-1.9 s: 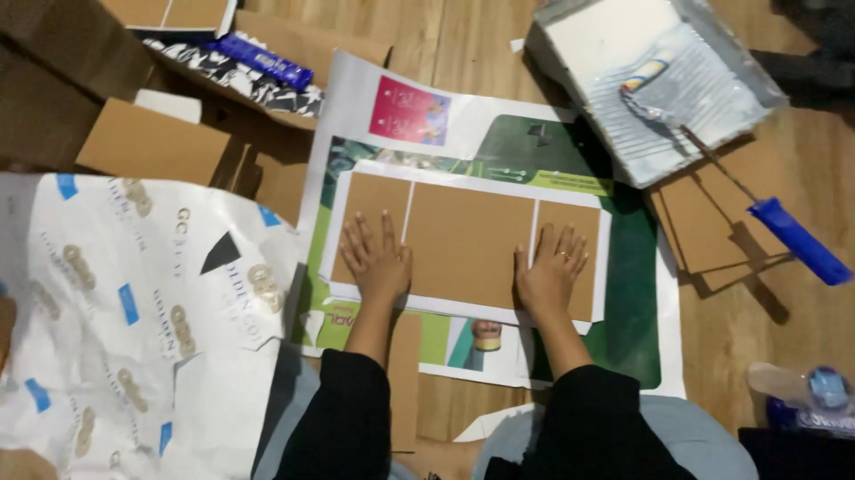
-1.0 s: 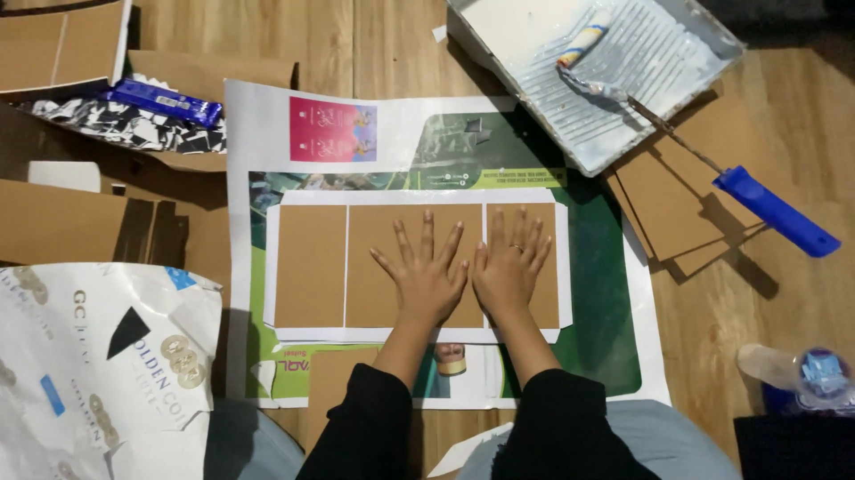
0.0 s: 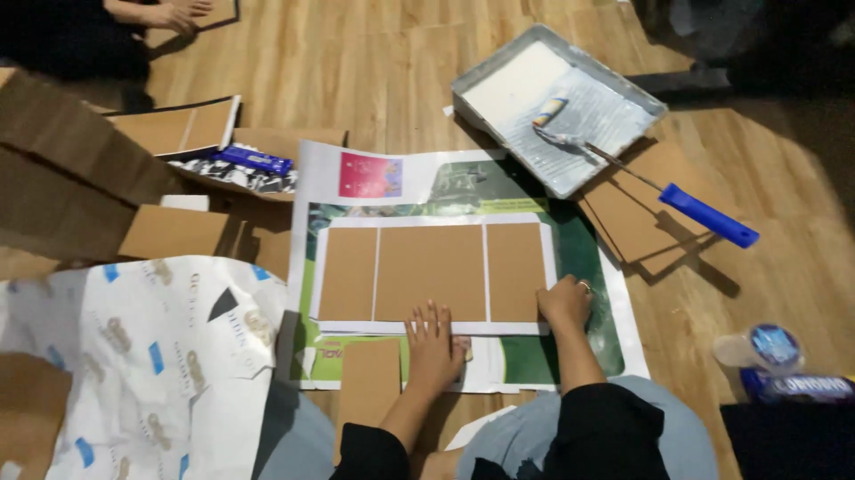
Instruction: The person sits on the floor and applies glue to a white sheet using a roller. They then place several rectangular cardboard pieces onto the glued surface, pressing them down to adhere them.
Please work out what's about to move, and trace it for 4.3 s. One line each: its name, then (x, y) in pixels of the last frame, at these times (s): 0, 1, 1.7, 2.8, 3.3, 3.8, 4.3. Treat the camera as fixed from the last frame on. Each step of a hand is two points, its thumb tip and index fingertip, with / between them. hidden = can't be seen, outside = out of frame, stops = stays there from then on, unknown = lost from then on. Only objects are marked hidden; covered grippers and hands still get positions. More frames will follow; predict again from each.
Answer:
white sheet with three cardboard panels: (432, 275) (436, 273) (482, 267) (349, 62) stops
paint roller with blue handle: (641, 180) (641, 180) (641, 180) (641, 180) (641, 180) (597, 129) (550, 150)
left hand: (461, 348)/(445, 308) (507, 345)/(519, 352) (392, 311)/(375, 305) (368, 322)/(332, 303) (372, 335)/(318, 306) (379, 333)/(327, 304) (382, 331)/(330, 303)
right hand: (545, 290)/(568, 284) (532, 298)/(543, 263) (589, 284)/(593, 261) (610, 238)/(608, 243) (729, 222)/(705, 224) (621, 169)/(628, 157) (553, 211)/(549, 204)

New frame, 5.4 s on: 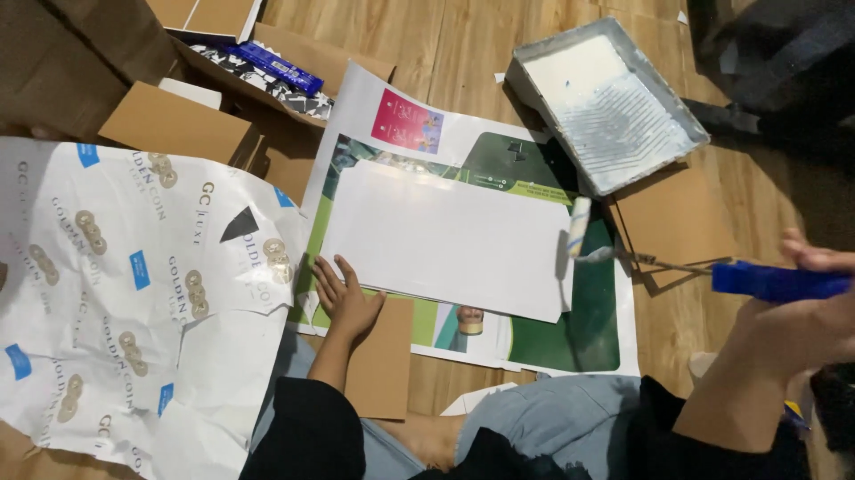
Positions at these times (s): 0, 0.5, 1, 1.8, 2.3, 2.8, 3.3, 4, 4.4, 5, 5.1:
paint roller with blue handle: (688, 268) (484, 247) (584, 203) (530, 148) (667, 212) (691, 257) (727, 300) (698, 344) (745, 363) (641, 335) (652, 353)
right hand: outside/(813, 267) (545, 205)/(563, 219) (660, 163)/(672, 164) (574, 90)/(598, 86) (749, 172)/(751, 185) (775, 229)/(795, 240) (817, 271)/(816, 289) (774, 326)/(813, 336) (825, 347)/outside (669, 363)/(661, 375) (695, 360)/(696, 379)

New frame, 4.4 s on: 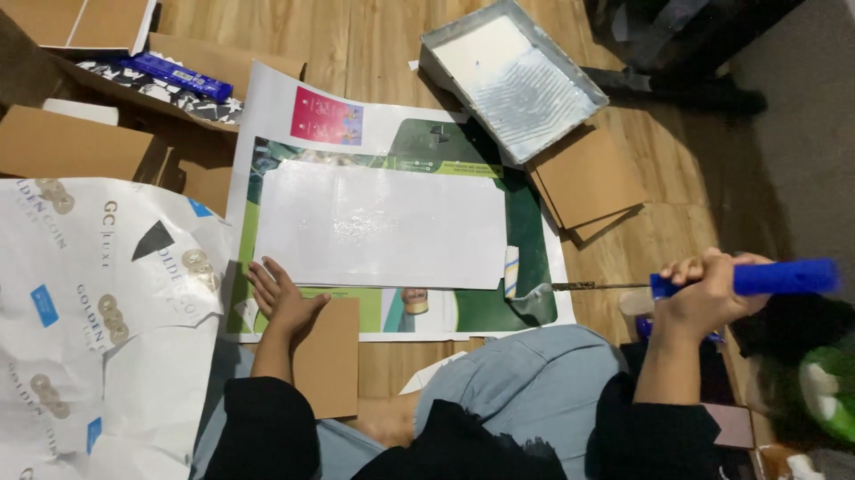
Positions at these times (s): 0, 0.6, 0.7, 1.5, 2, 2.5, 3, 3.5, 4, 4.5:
paint roller with blue handle: (641, 285) (557, 279) (566, 293) (340, 258) (278, 251) (270, 290) (327, 321) (320, 318) (244, 219) (327, 272)
left hand: (332, 295)/(264, 258) (332, 299)/(264, 258) (332, 299)/(263, 258) (254, 286)/(253, 282) (268, 289)/(273, 287) (265, 299)/(261, 297) (263, 301)/(261, 298) (259, 300)/(265, 289) (264, 290)/(272, 291) (260, 298)/(257, 286)
right hand: (699, 258)/(733, 262) (579, 298)/(575, 311) (598, 290)/(602, 307) (362, 277)/(377, 286) (302, 253)/(327, 259) (302, 297)/(325, 298) (371, 321)/(388, 323) (368, 306)/(378, 310) (249, 236)/(260, 244) (355, 274)/(367, 284)

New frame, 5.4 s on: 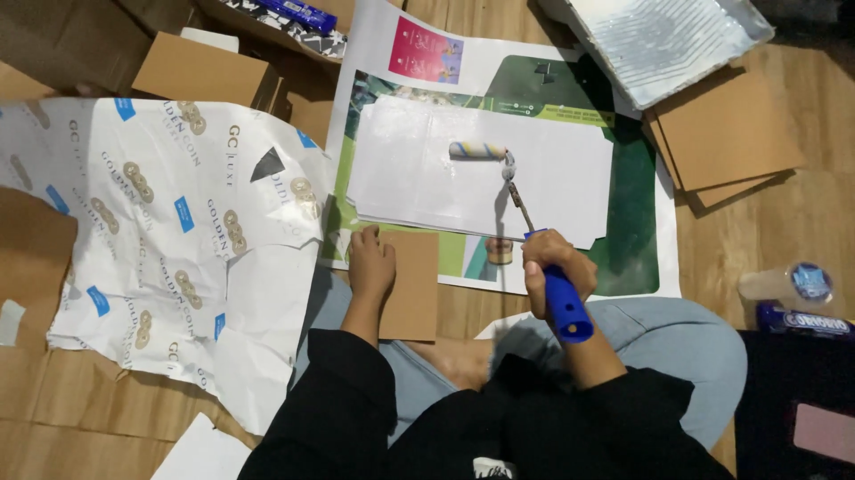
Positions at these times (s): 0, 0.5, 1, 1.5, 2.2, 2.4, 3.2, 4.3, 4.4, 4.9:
paint roller with blue handle: (528, 224) (579, 259) (646, 198) (743, 211) (713, 97) stops
wide brown cardboard rectangle: (727, 131) (727, 131) (727, 131) (727, 131) (727, 131) (741, 130) (748, 136) (467, 228) (460, 194) (504, 166)
left hand: (385, 244)/(375, 229) (380, 244)/(375, 230) (382, 241)/(374, 231) (388, 241)/(376, 231) (396, 232)/(377, 228) (394, 237)/(377, 230) (397, 235)/(378, 228) (413, 221)/(390, 199) (406, 208)/(387, 189) (400, 192)/(392, 172)
right hand: (527, 260)/(529, 268) (599, 289)/(600, 304) (672, 219)/(675, 225) (845, 215)/(850, 224) (713, 172)/(723, 176) (708, 178)/(722, 188) (756, 208)/(754, 205) (548, 234)/(530, 225) (550, 207)/(537, 212) (537, 191)/(556, 185)

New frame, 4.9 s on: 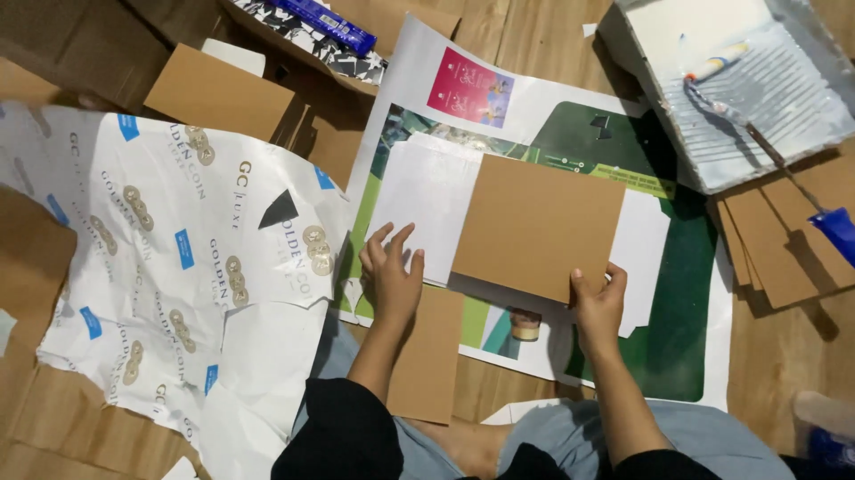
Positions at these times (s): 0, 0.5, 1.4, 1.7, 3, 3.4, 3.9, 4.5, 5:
wide brown cardboard rectangle: (540, 229) (527, 228) (525, 230) (524, 230) (520, 231) (524, 230) (517, 231) stops
left hand: (422, 254)/(416, 230) (435, 271)/(434, 260) (441, 272)/(443, 268) (441, 271)/(442, 269) (442, 273)/(442, 269) (472, 262)/(471, 236) (588, 242)/(587, 196) (587, 241)/(587, 194) (463, 236)/(447, 214)
right hand: (576, 273)/(598, 266) (562, 272)/(584, 267) (557, 274)/(591, 257) (555, 273)/(590, 254) (552, 286)/(582, 265) (551, 288)/(581, 265) (552, 288)/(582, 265) (549, 290)/(579, 265) (548, 291)/(575, 265)

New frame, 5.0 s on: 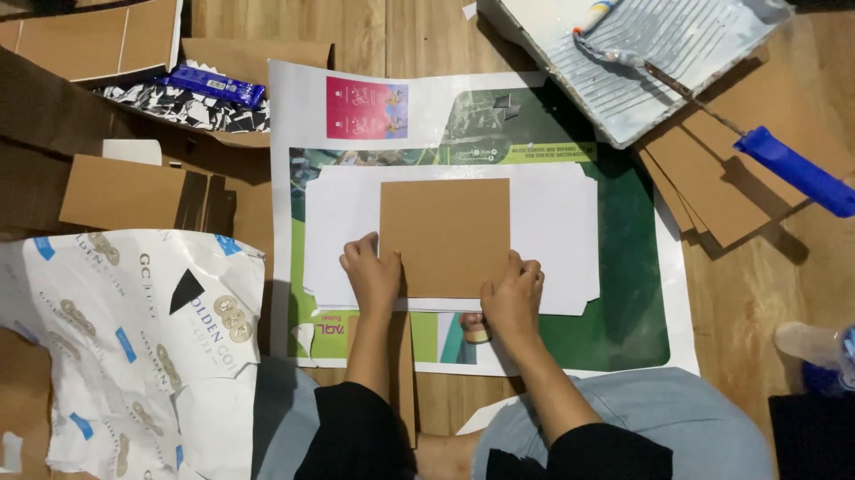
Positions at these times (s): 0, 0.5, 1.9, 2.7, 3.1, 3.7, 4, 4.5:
left hand: (395, 256)/(375, 238) (397, 254)/(379, 237) (389, 257)/(377, 238) (388, 254)/(377, 238) (346, 267)/(343, 249) (374, 301)/(370, 295) (374, 299)/(372, 294) (400, 284)/(385, 259)

